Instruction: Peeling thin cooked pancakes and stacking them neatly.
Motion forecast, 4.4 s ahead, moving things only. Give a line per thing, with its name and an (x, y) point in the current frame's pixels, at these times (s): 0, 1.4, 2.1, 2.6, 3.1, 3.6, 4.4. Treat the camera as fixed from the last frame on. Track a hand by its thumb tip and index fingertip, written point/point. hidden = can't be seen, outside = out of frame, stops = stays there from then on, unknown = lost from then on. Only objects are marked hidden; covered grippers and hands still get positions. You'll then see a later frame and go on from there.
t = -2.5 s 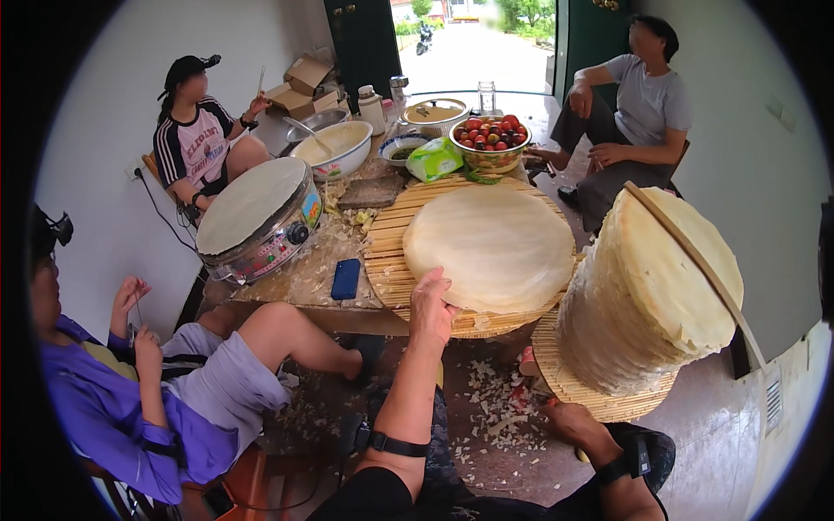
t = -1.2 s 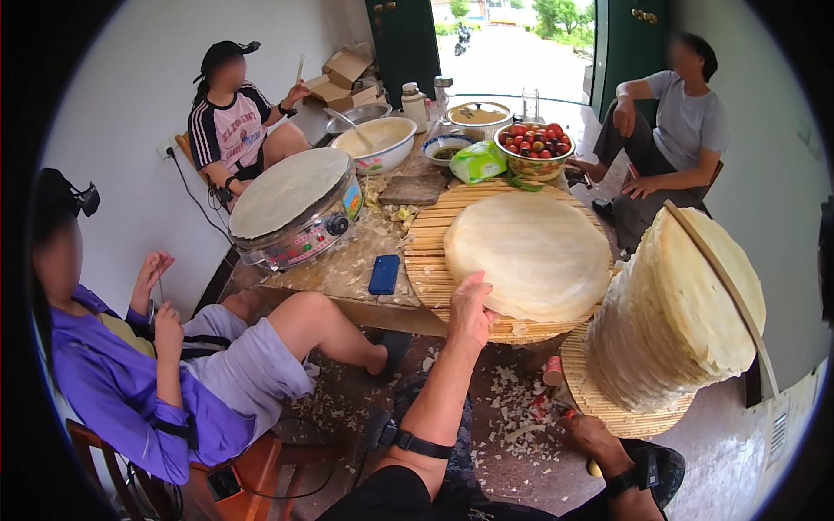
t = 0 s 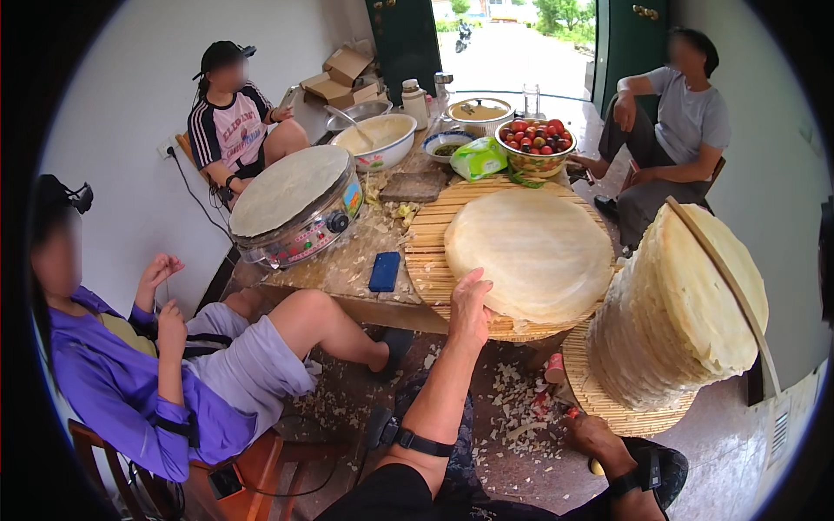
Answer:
left hand: (488, 283)/(484, 269) (489, 279)/(485, 266) (491, 293)/(489, 279) (467, 285)/(468, 269) (482, 314)/(466, 291) (485, 323)/(482, 318) (503, 344)/(511, 320)

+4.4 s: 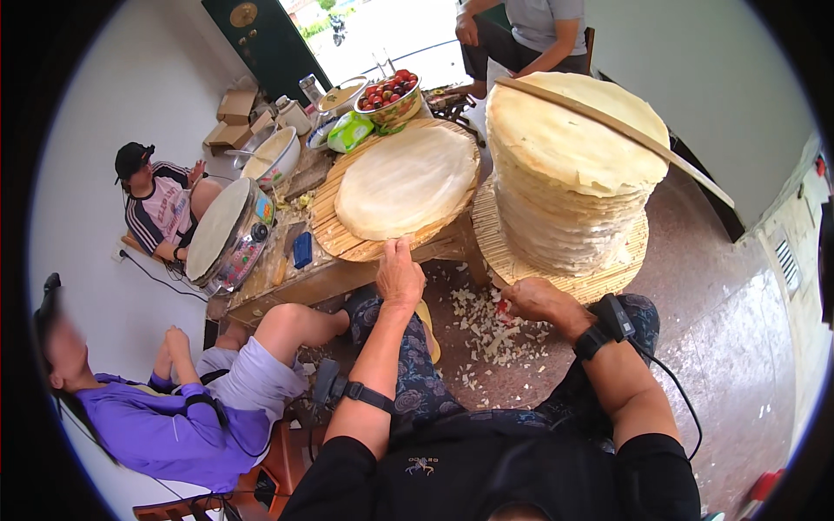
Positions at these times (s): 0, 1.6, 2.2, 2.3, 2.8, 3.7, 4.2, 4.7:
thin round pancake: (407, 182) (412, 181) (412, 179) (410, 179) (406, 179) (415, 186) (519, 115) (576, 127)
left hand: (409, 262)/(406, 240) (359, 231)/(350, 224) (356, 226)/(357, 226) (359, 222)/(359, 220) (366, 219)/(361, 216) (375, 247)/(380, 232) (457, 155)/(456, 140) (515, 130)/(512, 123)
right hand: (510, 311)/(509, 301) (514, 311)/(509, 306) (507, 312)/(505, 305) (509, 307)/(508, 304) (493, 237)/(491, 232) (461, 155)/(455, 143) (602, 108)/(596, 95) (672, 132)/(669, 126)

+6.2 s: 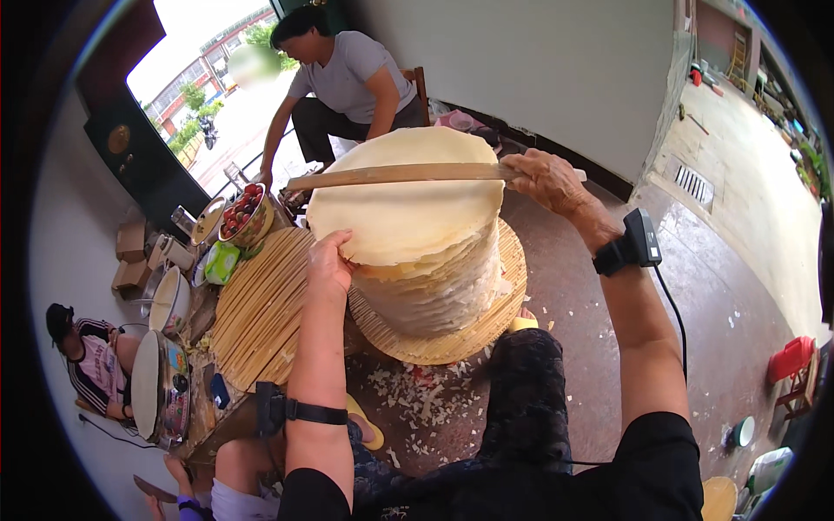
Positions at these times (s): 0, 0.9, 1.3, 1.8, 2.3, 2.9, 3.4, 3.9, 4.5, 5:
left hand: (344, 230)/(345, 225) (325, 254)/(313, 247) (328, 256)/(318, 246) (336, 261)/(326, 252) (338, 259)/(330, 250) (338, 261)/(330, 253) (338, 261)/(333, 250) (319, 282)/(317, 272) (264, 327)/(262, 316) (261, 333)/(260, 322)
right hand: (513, 179)/(509, 158) (467, 249)/(452, 220) (443, 262)/(428, 238) (439, 255)/(425, 236) (437, 258)/(425, 240) (434, 254)/(425, 236) (436, 257)/(424, 240) (421, 284)/(408, 256) (378, 362)/(369, 355) (321, 303)/(321, 275)

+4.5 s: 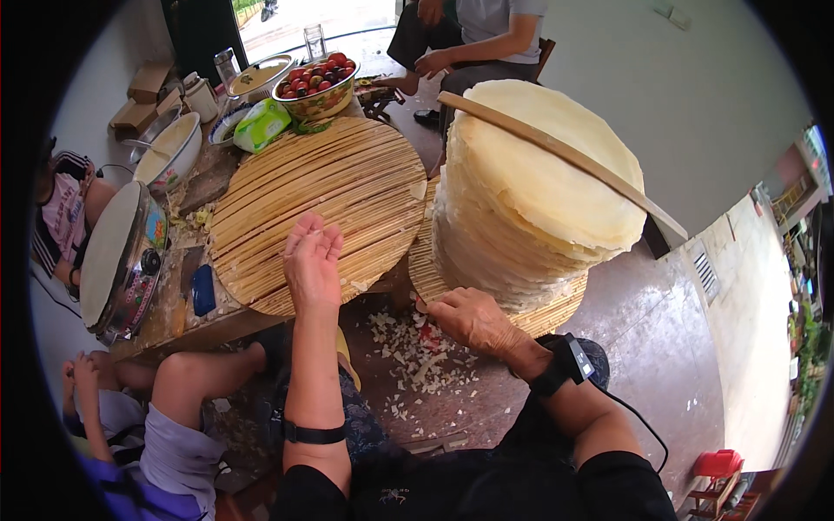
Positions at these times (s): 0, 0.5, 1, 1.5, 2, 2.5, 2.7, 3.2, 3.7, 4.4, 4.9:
long flat wooden stick: (575, 156) (575, 156) (575, 156) (575, 156) (574, 162) (565, 164) (570, 163) (599, 176) (601, 186) (606, 205) (591, 180)
left hand: (314, 227)/(310, 211) (309, 234)/(308, 218) (295, 242)/(297, 225) (301, 236)/(303, 220) (325, 234)/(325, 218) (334, 228)/(335, 215) stops
right hand: (443, 321)/(437, 309) (405, 227)/(417, 194) (404, 206)/(419, 190) (457, 272)/(454, 246) (626, 188)/(629, 177) (659, 218)/(654, 207) (653, 229)/(649, 217) (653, 248)/(651, 227) (645, 260)/(646, 238) (600, 267)/(608, 235) (634, 252)/(642, 226)

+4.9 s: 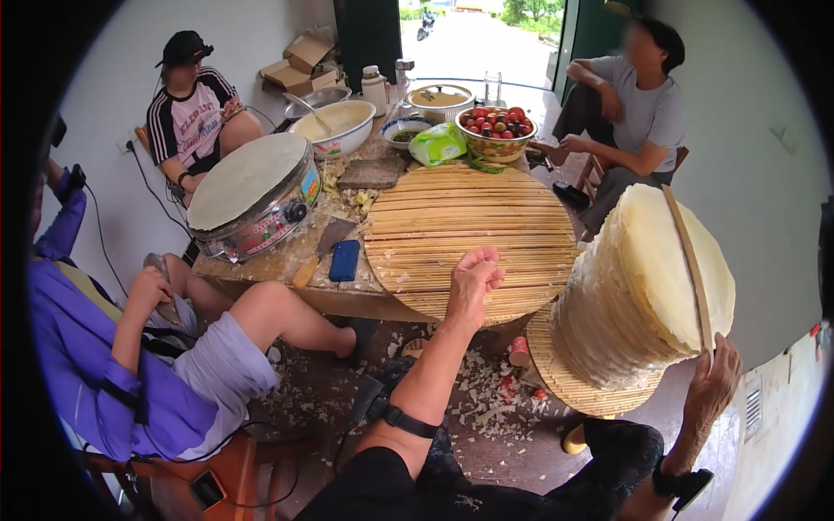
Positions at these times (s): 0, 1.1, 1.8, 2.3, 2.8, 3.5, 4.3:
long flat wooden stick: (698, 289) (704, 321) stops
right hand: (713, 355)/(724, 335) (658, 392)/(662, 380) (720, 380)/(710, 359) (703, 382)/(708, 359) (693, 386)/(720, 355) (695, 383)/(708, 353) (573, 395)/(574, 379)

